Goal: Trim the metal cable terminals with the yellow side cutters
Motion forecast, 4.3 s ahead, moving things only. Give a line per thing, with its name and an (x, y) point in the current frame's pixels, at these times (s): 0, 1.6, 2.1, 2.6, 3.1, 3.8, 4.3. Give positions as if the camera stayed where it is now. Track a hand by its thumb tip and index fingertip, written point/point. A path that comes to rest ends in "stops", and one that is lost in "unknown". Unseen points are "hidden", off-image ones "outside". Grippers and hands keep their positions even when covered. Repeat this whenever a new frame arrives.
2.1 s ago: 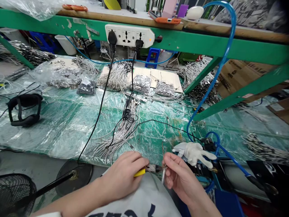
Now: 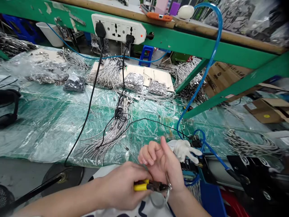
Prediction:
yellow side cutters: (147, 187) (93, 158) (127, 163) (122, 150) (133, 153) (131, 158) (131, 160)
grey cable with metal terminal: (168, 192) hidden (162, 170) (151, 158) (145, 163) (145, 170) (146, 174)
left hand: (150, 190)/(150, 192) (113, 169)/(99, 175) (134, 171)/(125, 175) (129, 150)/(128, 151) (143, 157)/(141, 158) (143, 163)/(139, 165) (143, 162)/(141, 164)

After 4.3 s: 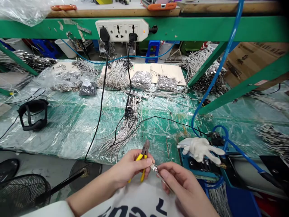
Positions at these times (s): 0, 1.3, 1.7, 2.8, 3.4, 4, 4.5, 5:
yellow side cutters: (142, 159) (148, 171) (149, 170) (148, 169) (144, 174) (145, 172) (144, 173) (143, 174)
grey cable with metal terminal: (158, 173) (166, 170) (170, 168) (167, 168) (163, 180) (162, 172) (161, 173) (165, 182)
left hand: (155, 161)/(153, 163) (153, 172)/(158, 168) (146, 167)/(155, 162) (144, 167)/(150, 167) (142, 171)/(143, 173) (142, 171)/(145, 171) (142, 173)/(141, 175) (142, 171)/(142, 173)
right hand: (161, 170)/(156, 171) (168, 170)/(164, 169) (172, 172)/(169, 170) (168, 172)/(166, 175) (159, 169)/(161, 186) (162, 174)/(159, 175) (160, 172)/(161, 182) (158, 167)/(161, 187)

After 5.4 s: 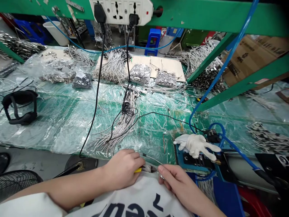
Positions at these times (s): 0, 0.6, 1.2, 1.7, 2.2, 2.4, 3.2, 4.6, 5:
yellow side cutters: (142, 169) (143, 169) (147, 164) (143, 165) (143, 167) (143, 168) (145, 166) (150, 165) (150, 165)
grey cable with metal terminal: (162, 177) (164, 180) (167, 175) (166, 173) (165, 172) (163, 172) (165, 174) (161, 172) (161, 172)
left hand: (139, 168)/(140, 168) (141, 165)/(144, 165) (145, 157)/(151, 157) (143, 160)/(148, 159) (142, 168)/(146, 167) (141, 169)/(145, 169) (143, 161)/(147, 160) (144, 160)/(151, 156) (146, 161)/(151, 157)
right hand: (157, 164)/(161, 185) (155, 163)/(160, 185) (160, 158)/(163, 181) (164, 173)/(159, 165) (164, 174)/(158, 165) (164, 175)/(158, 164) (167, 178)/(161, 164) (162, 172)/(165, 176) (162, 172)/(164, 177)

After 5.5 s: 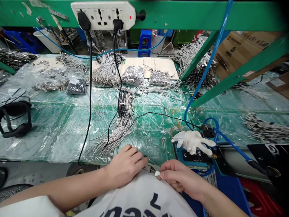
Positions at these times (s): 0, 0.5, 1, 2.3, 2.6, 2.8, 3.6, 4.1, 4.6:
yellow side cutters: (146, 168) (143, 168) (142, 170) (144, 168) (138, 155) (137, 152) (134, 158) (115, 152) (119, 148)
grey cable with metal terminal: (158, 175) (158, 172) (158, 171) (159, 173) (161, 164) (156, 159) (147, 160) (152, 124) (170, 139)
left hand: (143, 162)/(147, 159) (140, 167)/(142, 164) (146, 178)/(141, 180) (140, 170)/(138, 173) (136, 156)/(137, 157) (146, 156)/(146, 150) (136, 159)/(136, 160) (116, 150)/(117, 149) (119, 149)/(118, 146)
right hand: (158, 175)/(162, 178) (156, 172)/(159, 182) (158, 174)/(159, 177) (157, 174)/(160, 178) (161, 165)/(166, 172) (156, 160)/(159, 166) (147, 161)/(148, 160) (148, 134)/(149, 125) (153, 154)/(151, 152)

